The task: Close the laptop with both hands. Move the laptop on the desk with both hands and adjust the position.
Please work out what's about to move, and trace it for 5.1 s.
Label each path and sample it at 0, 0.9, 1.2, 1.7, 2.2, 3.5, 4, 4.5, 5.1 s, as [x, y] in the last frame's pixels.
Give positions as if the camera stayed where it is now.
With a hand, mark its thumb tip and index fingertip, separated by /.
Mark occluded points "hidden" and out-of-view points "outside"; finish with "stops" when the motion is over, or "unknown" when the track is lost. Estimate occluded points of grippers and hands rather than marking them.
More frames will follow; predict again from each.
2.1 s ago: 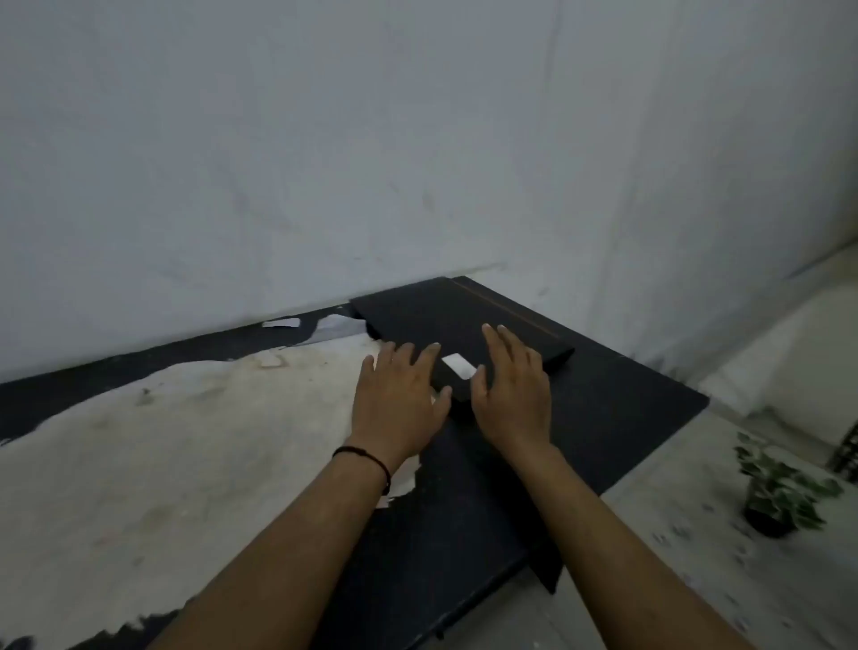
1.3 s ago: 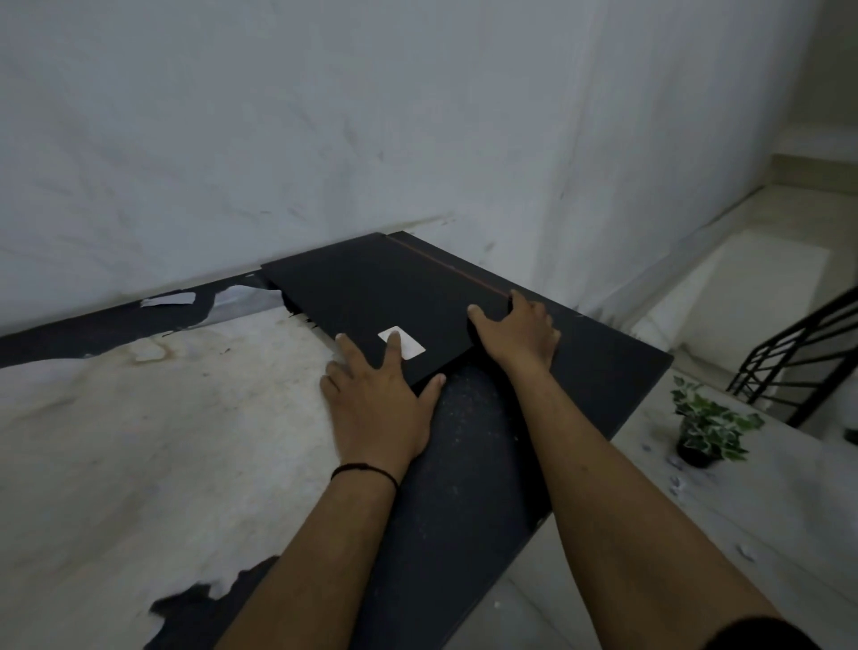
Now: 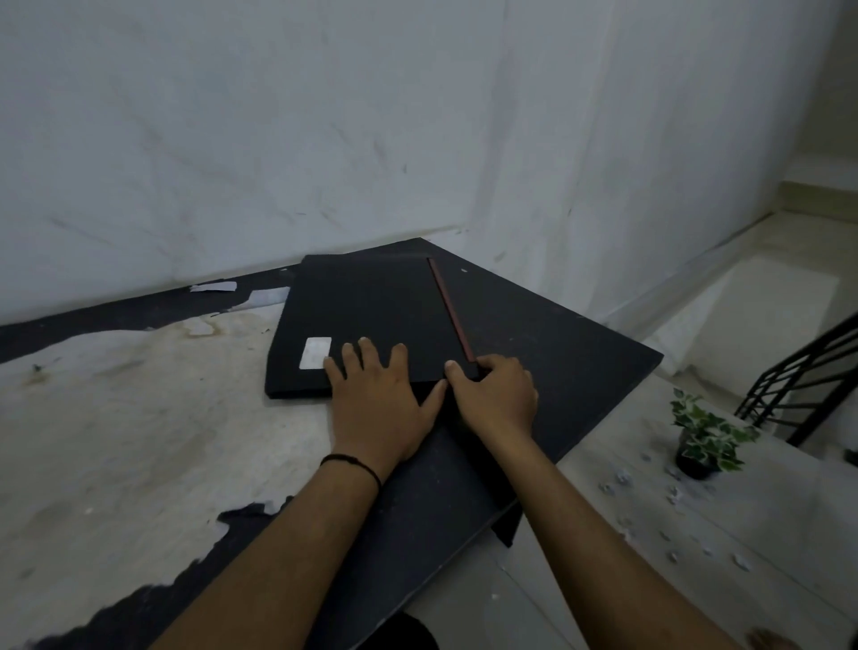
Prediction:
black laptop with red trim: [369, 316] [343, 327] [343, 328] [335, 336] [337, 342] [319, 394] [309, 390] [319, 386] [309, 384]
left hand: [443, 384]/[400, 343] [433, 410]/[404, 347] [430, 400]/[398, 342] [444, 339]/[406, 298] [444, 347]/[412, 298] [376, 423]/[376, 357] [375, 422]/[367, 357] [366, 423]/[359, 356] [284, 443]/[302, 361]
right hand: [456, 356]/[464, 369] [431, 346]/[428, 367] [436, 331]/[443, 336] [427, 285]/[447, 275] [424, 281]/[446, 274] [534, 323]/[525, 319] [453, 402]/[435, 345] [421, 401]/[387, 345] [402, 408]/[370, 355]

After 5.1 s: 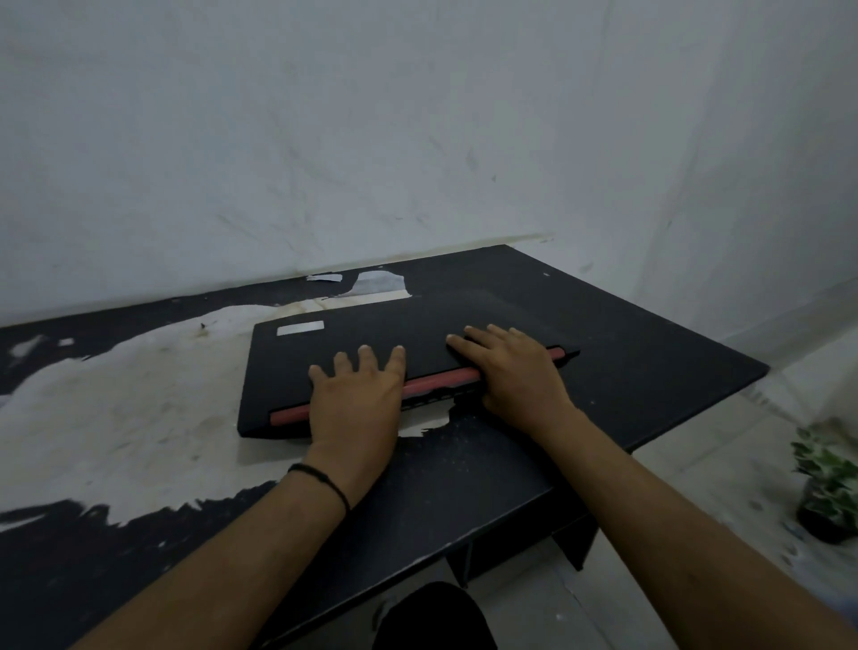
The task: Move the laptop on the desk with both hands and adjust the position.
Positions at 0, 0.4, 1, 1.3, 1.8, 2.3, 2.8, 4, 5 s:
black laptop with red trim: [399, 352] [289, 376] [119, 442] [124, 448] [145, 434] [162, 416] [139, 429] [71, 468] [208, 412]
left hand: [376, 397]/[395, 331] [264, 440]/[286, 354] [93, 543]/[97, 439] [155, 553]/[106, 459] outside outside [20, 460]/[34, 450] outside [151, 429]/[176, 416]
right hand: [477, 385]/[452, 335] [400, 421]/[370, 373] [254, 467]/[212, 415] [253, 497]/[239, 430] [309, 449]/[301, 421] [322, 421]/[314, 403] [14, 612]/[140, 568] [182, 495]/[184, 475] [314, 410]/[338, 399]

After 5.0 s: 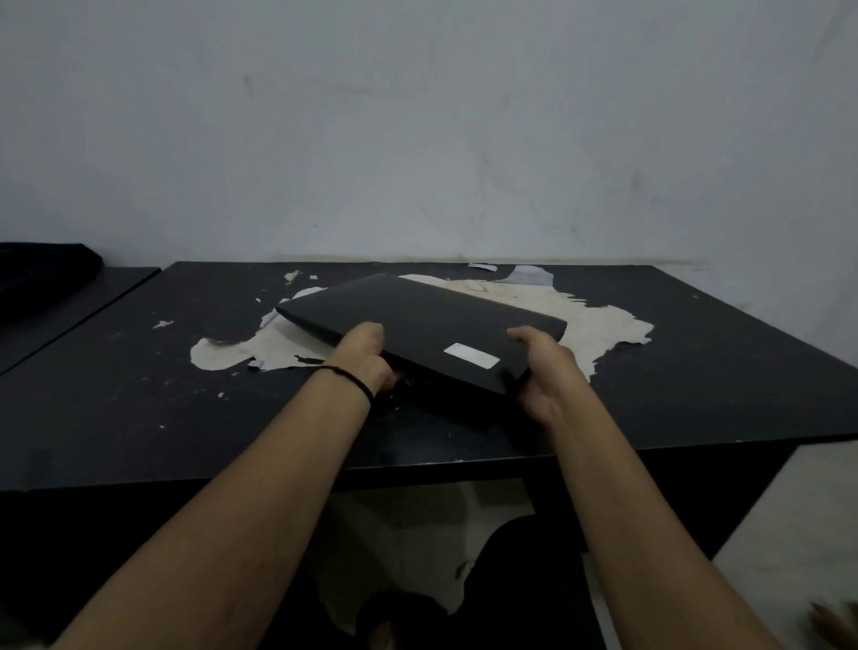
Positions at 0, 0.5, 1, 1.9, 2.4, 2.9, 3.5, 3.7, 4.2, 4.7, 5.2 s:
black laptop with red trim: [429, 326] [443, 317] [444, 329] [408, 378] [404, 379] [403, 379] [407, 382] [406, 381] stops
left hand: [393, 329]/[406, 325] [425, 324]/[428, 317] [360, 347]/[356, 318] [329, 450]/[300, 387] [331, 451]/[306, 389] [326, 451]/[306, 386] [328, 454]/[306, 385] [331, 447]/[303, 373] [335, 443]/[293, 389] [333, 440]/[292, 382] [343, 380]/[320, 361]
right hand: [503, 336]/[510, 341] [471, 377]/[486, 324] [502, 385]/[484, 343] [487, 437]/[474, 384] [475, 437]/[488, 381] [474, 444]/[483, 380] [471, 445]/[491, 382] [471, 440]/[513, 388] [472, 439]/[510, 381] [473, 436]/[513, 386] [499, 411]/[513, 388]

